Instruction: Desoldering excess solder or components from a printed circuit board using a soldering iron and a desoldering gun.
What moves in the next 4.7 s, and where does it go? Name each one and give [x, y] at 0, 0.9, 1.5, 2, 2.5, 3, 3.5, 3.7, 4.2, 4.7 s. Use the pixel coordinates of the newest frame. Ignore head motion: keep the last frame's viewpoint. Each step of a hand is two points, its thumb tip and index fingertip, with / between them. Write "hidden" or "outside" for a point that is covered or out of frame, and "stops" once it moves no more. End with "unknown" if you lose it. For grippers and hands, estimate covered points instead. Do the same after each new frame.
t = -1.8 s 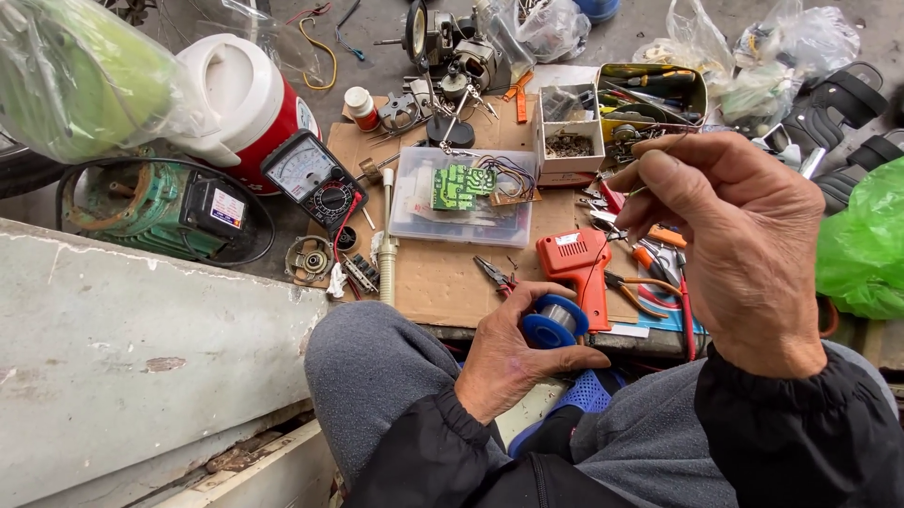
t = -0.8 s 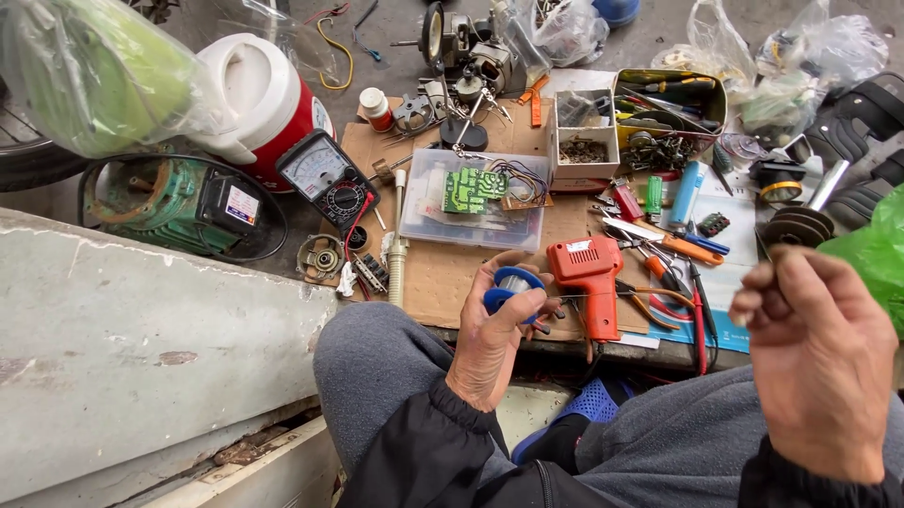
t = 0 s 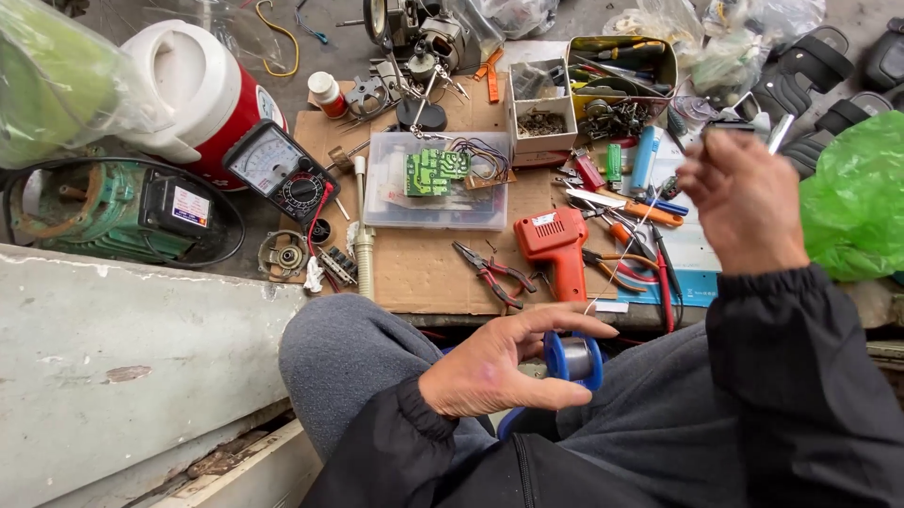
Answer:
blue spool of solder wire: [572, 358] [546, 337] [562, 336] [543, 333] [505, 310] [520, 317] [522, 314] [517, 314] stops
left hand: [576, 402]/[602, 334] [587, 367]/[579, 323] [545, 349]/[582, 303] [530, 332]/[540, 299] [496, 312]/[501, 288] [503, 315]/[524, 289] [504, 318]/[516, 288] [498, 313]/[509, 293] stops
right hand: [723, 134]/[717, 132] [762, 15]/[744, 18] [794, 30]/[785, 27] [853, 39]/[833, 34] [839, 95]/[822, 75] [816, 91]/[803, 61] [746, 118]/[760, 76] [740, 154]/[747, 104] [576, 314]/[571, 304] [550, 310]/[552, 313]

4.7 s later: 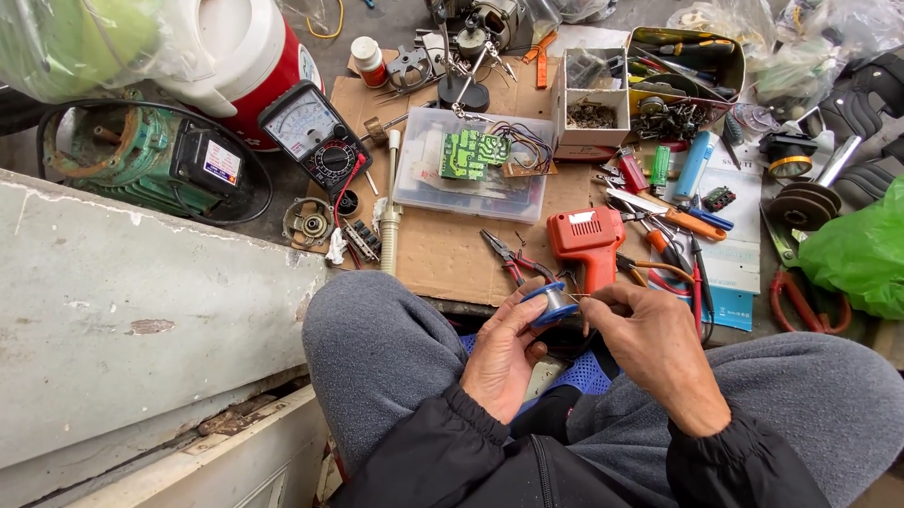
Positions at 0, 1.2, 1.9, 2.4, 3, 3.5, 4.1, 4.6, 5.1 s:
blue spool of solder wire: [551, 303] [551, 303] [552, 302] [556, 299] [559, 301] [556, 306] [558, 307] [560, 320] [569, 332]
left hand: [537, 307]/[541, 284] [539, 308]/[543, 284] [550, 304]/[545, 280] [549, 312]/[548, 284] [559, 319]/[555, 283] [560, 322]/[556, 285] [566, 332]/[566, 294] [563, 336]/[565, 294] [558, 338]/[576, 297]
right hand: [590, 309]/[589, 312] [594, 306]/[590, 312] [590, 307]/[584, 313] [579, 296]/[576, 292] [586, 281]/[567, 278] [591, 300]/[571, 291] [590, 320]/[582, 312] [590, 323]/[582, 314] [593, 317]/[594, 322]

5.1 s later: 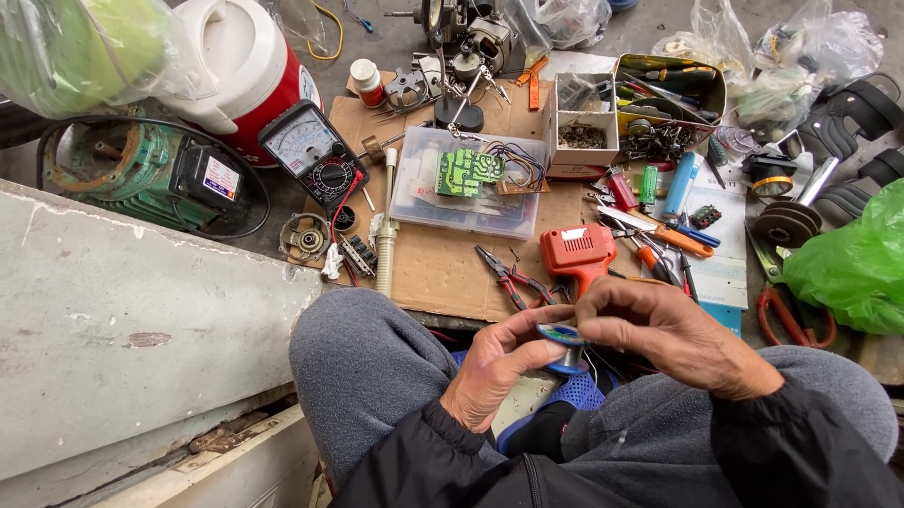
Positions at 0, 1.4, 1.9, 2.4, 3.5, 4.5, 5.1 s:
blue spool of solder wire: [564, 347] [530, 320] [534, 321] [543, 332] [551, 348] [445, 262] [434, 271]
left hand: [554, 353]/[571, 313] [514, 311]/[531, 301] [517, 313]/[534, 294] [528, 320]/[548, 299] [538, 334]/[556, 331] [457, 276]/[443, 241] [570, 269]/[561, 248]
right hand: [587, 332]/[588, 337] [627, 362]/[640, 324] [579, 339]/[575, 315] [564, 306]/[559, 313] [555, 229]/[560, 239] [616, 206]/[613, 210] [577, 256]/[565, 256]

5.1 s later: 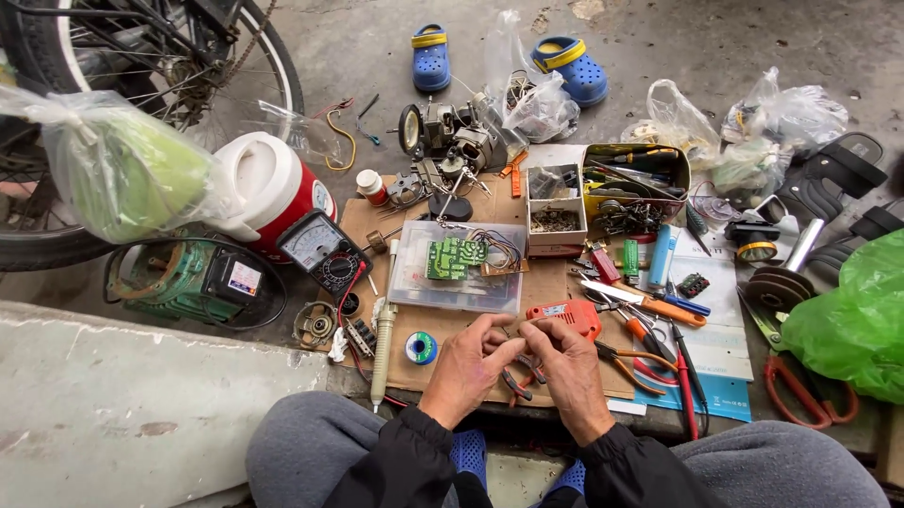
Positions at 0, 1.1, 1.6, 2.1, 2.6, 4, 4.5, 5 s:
orange-red soldering gun: [568, 319] [562, 327] [650, 363] [638, 233] [622, 229] [610, 234] stops
left hand: [517, 347]/[513, 326] [464, 323]/[467, 320] [465, 329]/[466, 330] [504, 242]/[504, 241] [527, 232]/[531, 233] [526, 236]/[529, 237] stops
right hand: [528, 333]/[519, 332] [562, 365]/[584, 339] [590, 373]/[605, 345] [587, 260]/[603, 280] [581, 243]/[594, 257] [575, 254]/[584, 263] stops

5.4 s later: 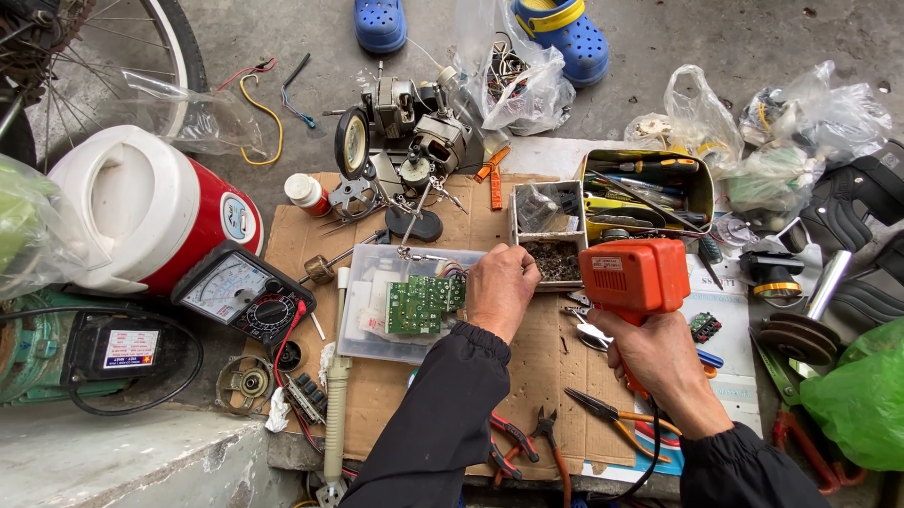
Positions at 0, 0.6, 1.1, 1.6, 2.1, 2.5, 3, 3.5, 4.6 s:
orange-red soldering gun: [634, 281] [636, 280] [638, 280] [633, 280] [637, 282] [639, 284] [639, 284] [636, 286] [658, 306]
left hand: [524, 270]/[526, 274] [525, 270]/[528, 274] [526, 270]/[530, 273] [526, 269]/[530, 273] [526, 266]/[524, 275] [527, 266]/[525, 275] [529, 268]/[528, 275] [529, 269]/[528, 274] [426, 485]/[396, 415]
right hand: [593, 312]/[609, 330] [593, 311]/[608, 329] [591, 312]/[607, 331] [587, 312]/[604, 330] [597, 316]/[599, 323] [596, 317]/[599, 322] [598, 318]/[598, 323] [595, 319]/[597, 325] [606, 336]/[617, 307]

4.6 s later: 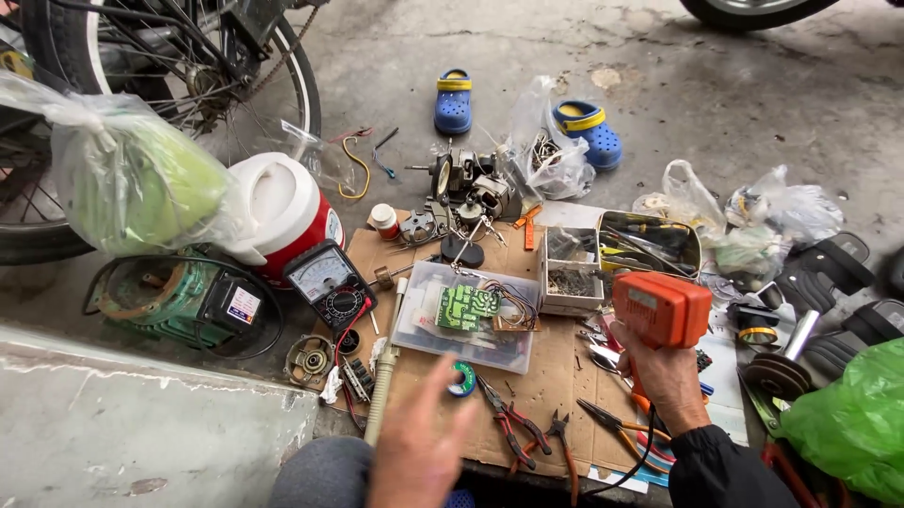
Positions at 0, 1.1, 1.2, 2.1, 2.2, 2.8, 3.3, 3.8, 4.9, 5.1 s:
orange-red soldering gun: [660, 312] [653, 347] [651, 320] [647, 296] [647, 296] [654, 298] [654, 299] [661, 304] [671, 341] [693, 418]
left hand: [471, 414]/[451, 359] [387, 421]/[340, 371] [388, 419]/[344, 370] [388, 418]/[351, 375] [388, 417]/[351, 374] [387, 418]/[353, 375] [386, 417]/[354, 374] [389, 417]/[357, 374] [406, 413]/[382, 367] [404, 409]/[379, 364]
right hand: [618, 333]/[627, 315] [613, 359]/[617, 323] [605, 337]/[615, 312] [612, 305]/[613, 307] [613, 304]/[614, 309] [619, 303]/[617, 311] [617, 303]/[616, 314] [628, 311]/[626, 311] [633, 358]/[662, 314] [666, 413]/[680, 379]

